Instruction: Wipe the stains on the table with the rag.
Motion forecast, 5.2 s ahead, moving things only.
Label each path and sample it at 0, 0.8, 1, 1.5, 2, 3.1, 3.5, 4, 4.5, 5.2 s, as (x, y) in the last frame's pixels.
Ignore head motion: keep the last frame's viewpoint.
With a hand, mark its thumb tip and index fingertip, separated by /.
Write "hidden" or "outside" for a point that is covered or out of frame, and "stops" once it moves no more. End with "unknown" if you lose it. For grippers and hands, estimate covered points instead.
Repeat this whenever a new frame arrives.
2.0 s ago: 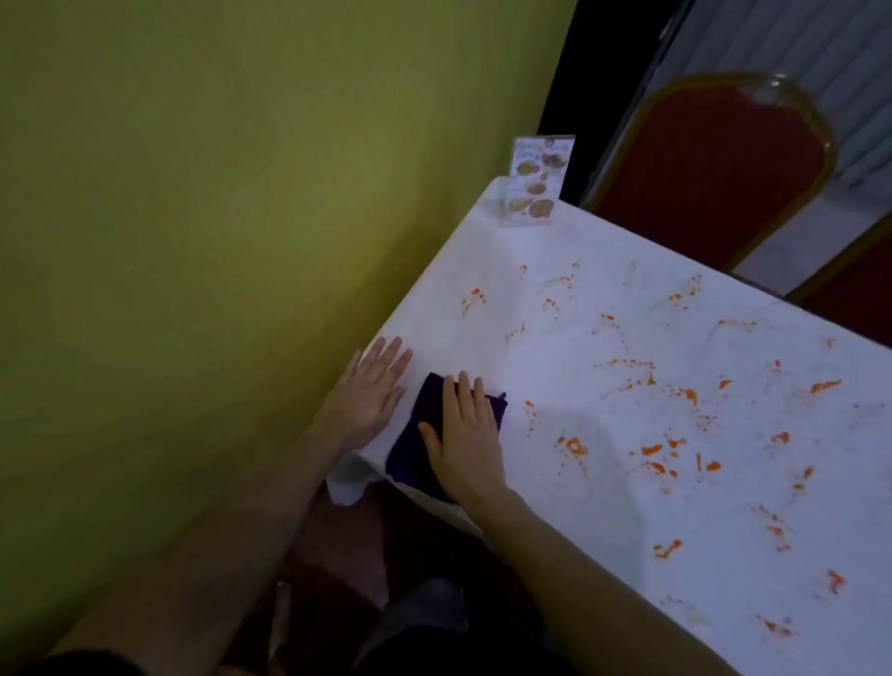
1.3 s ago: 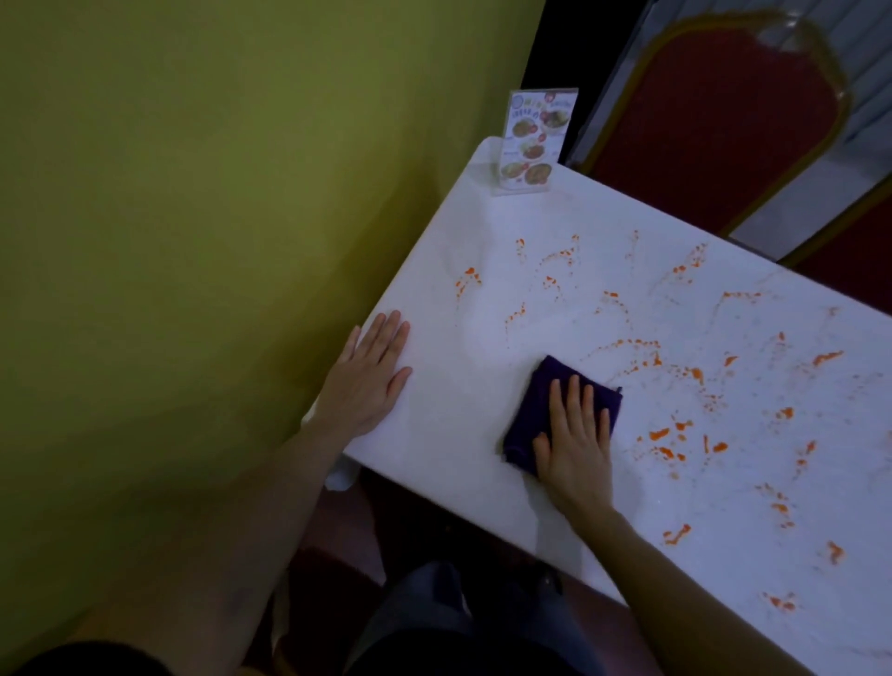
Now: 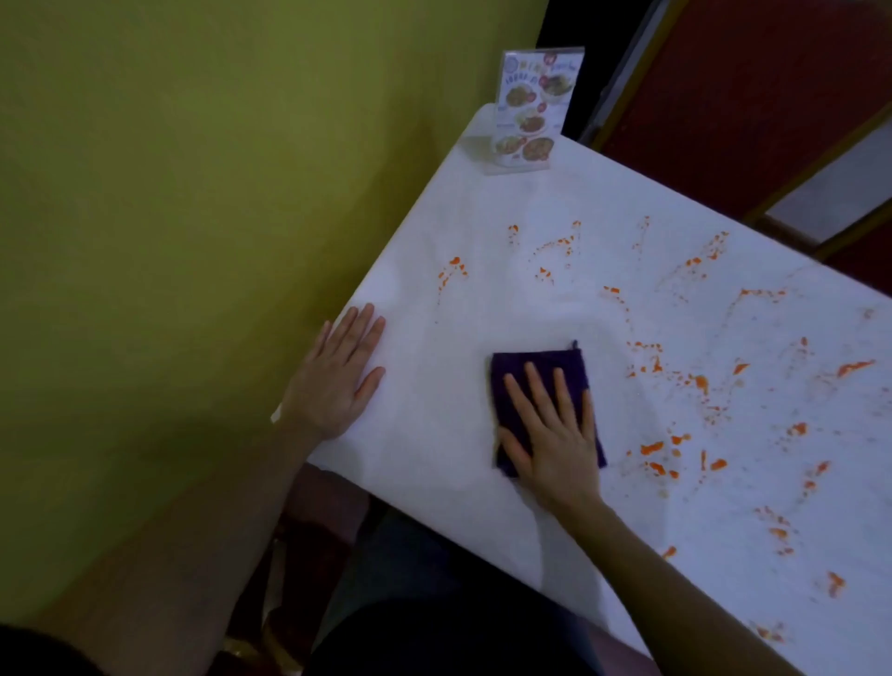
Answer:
purple rag: (545, 411) (544, 380) (548, 302) (532, 361) (452, 338) (599, 321) (537, 235) (596, 269) (519, 295) (513, 272)
left hand: (379, 363)/(375, 318) (378, 366)/(376, 319) (378, 367)/(376, 320) (378, 366)/(375, 318) (378, 366)/(374, 318) (434, 279)/(425, 238) stops
right hand: (505, 431)/(516, 380) (504, 395)/(517, 350) (508, 300)/(532, 266) (494, 380)/(504, 335) (418, 354)/(419, 314) (565, 313)/(590, 284) (502, 236)/(514, 203) (559, 266)/(582, 236) (490, 312)/(486, 275) (486, 290)/(478, 255)

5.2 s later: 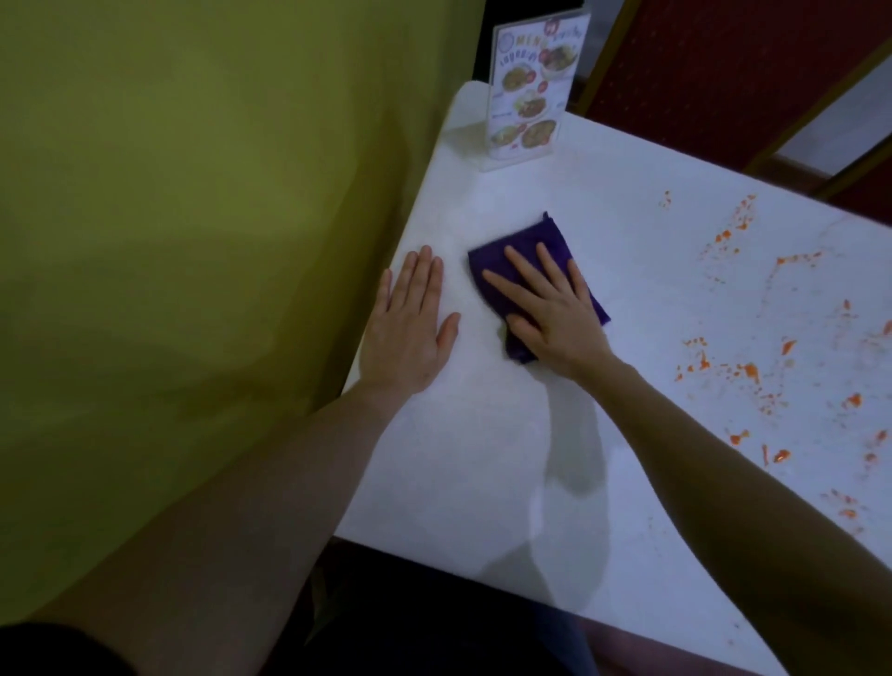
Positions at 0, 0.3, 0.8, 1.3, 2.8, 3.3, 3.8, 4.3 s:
purple rag: (537, 289) (572, 248) (600, 327) (535, 357) (790, 541) (749, 545) (669, 438) (787, 464)
left hand: (454, 310)/(431, 258) (452, 309)/(429, 257) (452, 310)/(431, 259) (453, 314)/(438, 264) (576, 463)/(566, 400) (575, 459)/(559, 397) stops
right hand: (510, 315)/(492, 273) (537, 255)/(544, 210) (568, 348)/(565, 299) (493, 371)/(504, 320) (745, 539)/(767, 490) (708, 565)/(716, 505) (626, 458)/(634, 402) (745, 472)/(758, 420)

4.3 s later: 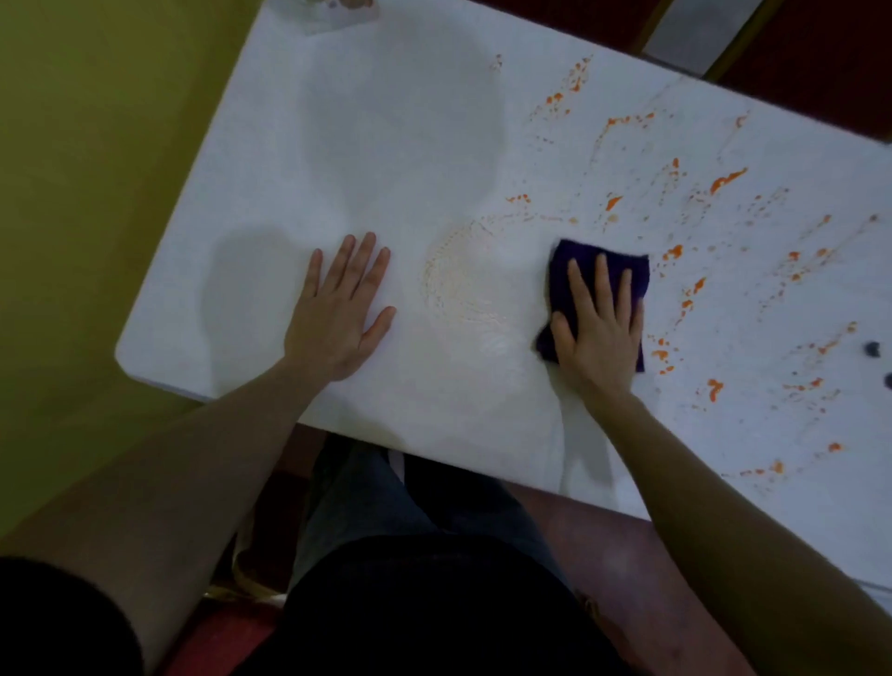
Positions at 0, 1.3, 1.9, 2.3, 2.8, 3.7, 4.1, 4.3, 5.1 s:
purple rag: (595, 305) (583, 252) (417, 290) (590, 243) (446, 254) (524, 200) (590, 252) (515, 201) (553, 185)
left hand: (389, 305)/(379, 250) (388, 306)/(378, 251) (335, 262)/(333, 213) (335, 264)/(333, 212) (335, 262)/(334, 213) (401, 152)/(400, 110) (416, 149)/(409, 104) stops
right hand: (557, 316)/(575, 269) (551, 266)/(561, 219) (387, 315)/(382, 269) (557, 244)/(583, 211) (410, 267)/(424, 224) (489, 211)/(503, 173) (552, 260)/(575, 224) (481, 216)/(485, 175) (514, 198)/(526, 160)

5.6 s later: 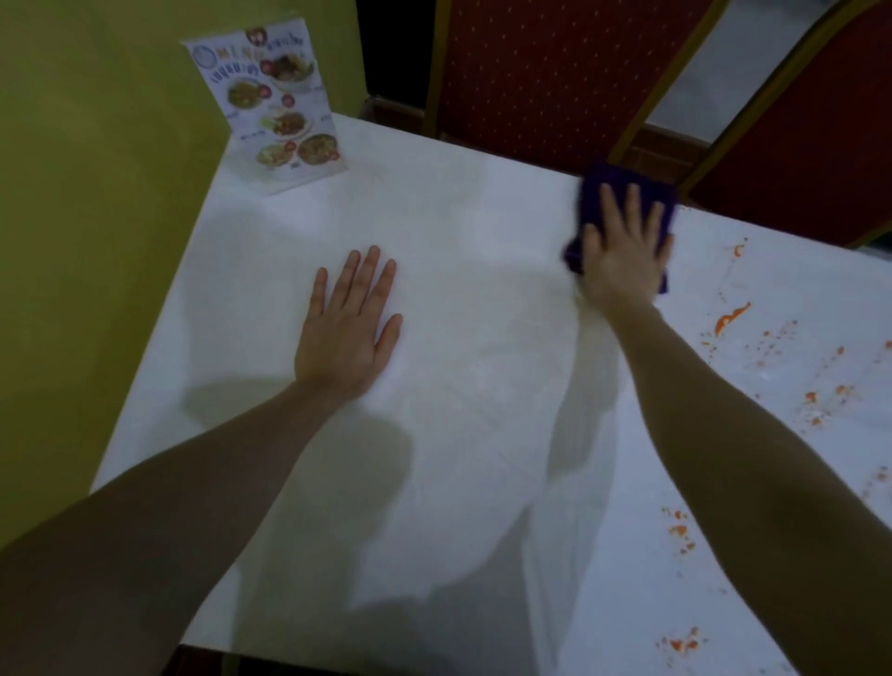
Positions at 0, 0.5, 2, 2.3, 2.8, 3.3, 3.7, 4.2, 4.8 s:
purple rag: (623, 227) (515, 323) (515, 411) (597, 367) (567, 503) (477, 468) (609, 534) (532, 595) (830, 588)
left hand: (393, 315)/(384, 263) (394, 314)/(384, 262) (392, 314)/(384, 262) (392, 314)/(384, 263) (388, 340)/(394, 283) (373, 484)/(373, 419) (372, 484)/(374, 420) (425, 487)/(429, 422) (581, 507)/(577, 447)
right hand: (591, 231)/(610, 194) (476, 340)/(488, 294) (472, 426)/(495, 377) (558, 374)/(584, 334) (526, 516)/(551, 465) (436, 489)/(455, 435) (563, 531)/(595, 482) (488, 606)/(511, 550) (785, 573)/(816, 533)

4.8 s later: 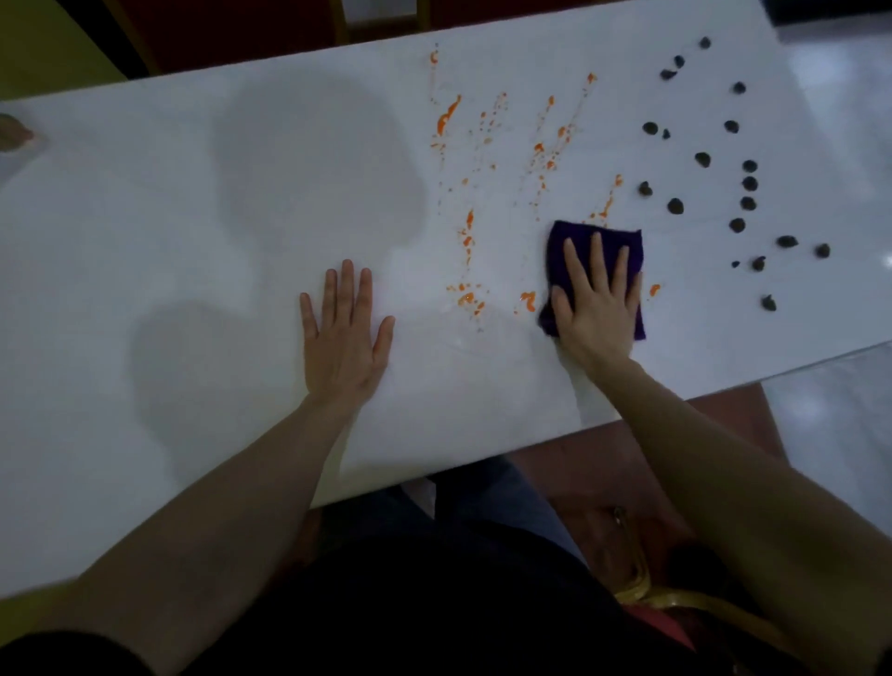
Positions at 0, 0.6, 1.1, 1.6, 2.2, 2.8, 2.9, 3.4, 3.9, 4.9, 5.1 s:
purple rag: (594, 280) (596, 325) (490, 323) (576, 266) (672, 316) (626, 345) (657, 322) (535, 335) (612, 264) (568, 313) (642, 343)
right hand: (557, 288)/(574, 247) (570, 351)/(565, 304) (469, 353)/(456, 307) (538, 283)/(551, 238) (640, 328)/(657, 284) (602, 374)/(597, 324) (628, 342)/(633, 293) (516, 366)/(506, 319) (578, 280)/(587, 236) (544, 340)/(538, 292) (621, 369)/(614, 322)

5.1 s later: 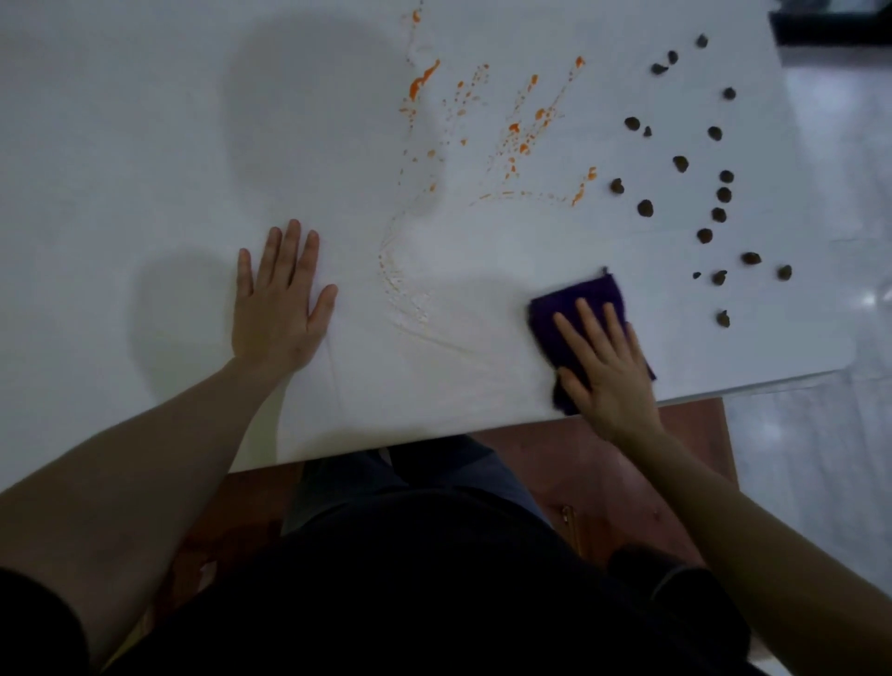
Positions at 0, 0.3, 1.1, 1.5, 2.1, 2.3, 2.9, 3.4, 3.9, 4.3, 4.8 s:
purple rag: (588, 343) (598, 281) (637, 299) (529, 372) (542, 284) (510, 341) (528, 220) (401, 222) (498, 235) (428, 120) (476, 171)
left hand: (325, 287)/(306, 236) (326, 287)/(305, 235) (326, 287)/(305, 235) (326, 287)/(305, 235) (324, 285)/(307, 235) (323, 284)/(306, 234) (320, 283)/(305, 234) (321, 283)/(304, 235) (329, 177)/(319, 136) (320, 132)/(304, 86) (320, 130)/(302, 85)
right hand: (564, 367)/(564, 318) (559, 285)/(586, 246) (609, 315)/(620, 270) (504, 408)/(491, 363) (516, 300)/(519, 256) (482, 366)/(474, 323) (500, 235)/(509, 192) (376, 248)/(372, 207) (463, 258)/(478, 213) (404, 143)/(399, 104) (446, 196)/(450, 151)

